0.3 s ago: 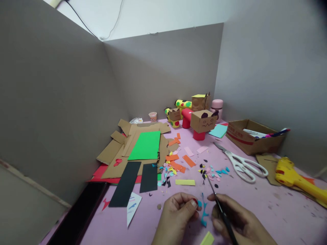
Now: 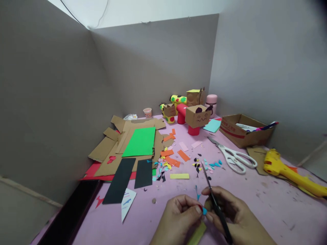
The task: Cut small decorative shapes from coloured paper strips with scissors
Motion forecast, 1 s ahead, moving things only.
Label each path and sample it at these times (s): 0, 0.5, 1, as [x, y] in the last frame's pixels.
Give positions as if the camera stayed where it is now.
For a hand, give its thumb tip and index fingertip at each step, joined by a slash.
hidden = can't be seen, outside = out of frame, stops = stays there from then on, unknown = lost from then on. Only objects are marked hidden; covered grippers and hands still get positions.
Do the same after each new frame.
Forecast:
small blue paper piece: [204, 211] [205, 208] [194, 197]
left hand: [202, 209]/[199, 211] [208, 211]/[203, 214] [194, 197]/[192, 203]

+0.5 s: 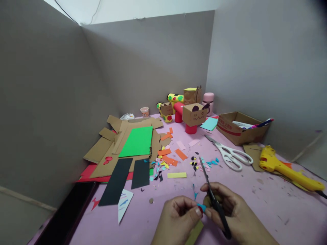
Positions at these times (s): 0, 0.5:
small blue paper piece: [202, 208] [191, 196]
left hand: [204, 210]/[200, 214] [191, 196]/[188, 203]
right hand: [199, 212]/[198, 193] [198, 214]/[196, 200]

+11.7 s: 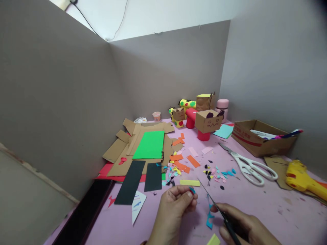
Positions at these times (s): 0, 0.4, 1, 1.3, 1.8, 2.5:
black-handled scissors: hidden hidden [296, 177] [304, 170] [310, 176] [273, 179]
left hand: [196, 190]/[190, 191] [193, 189]/[189, 192] [218, 165]/[218, 167] [220, 156]/[217, 155] [169, 211]/[175, 215] outside

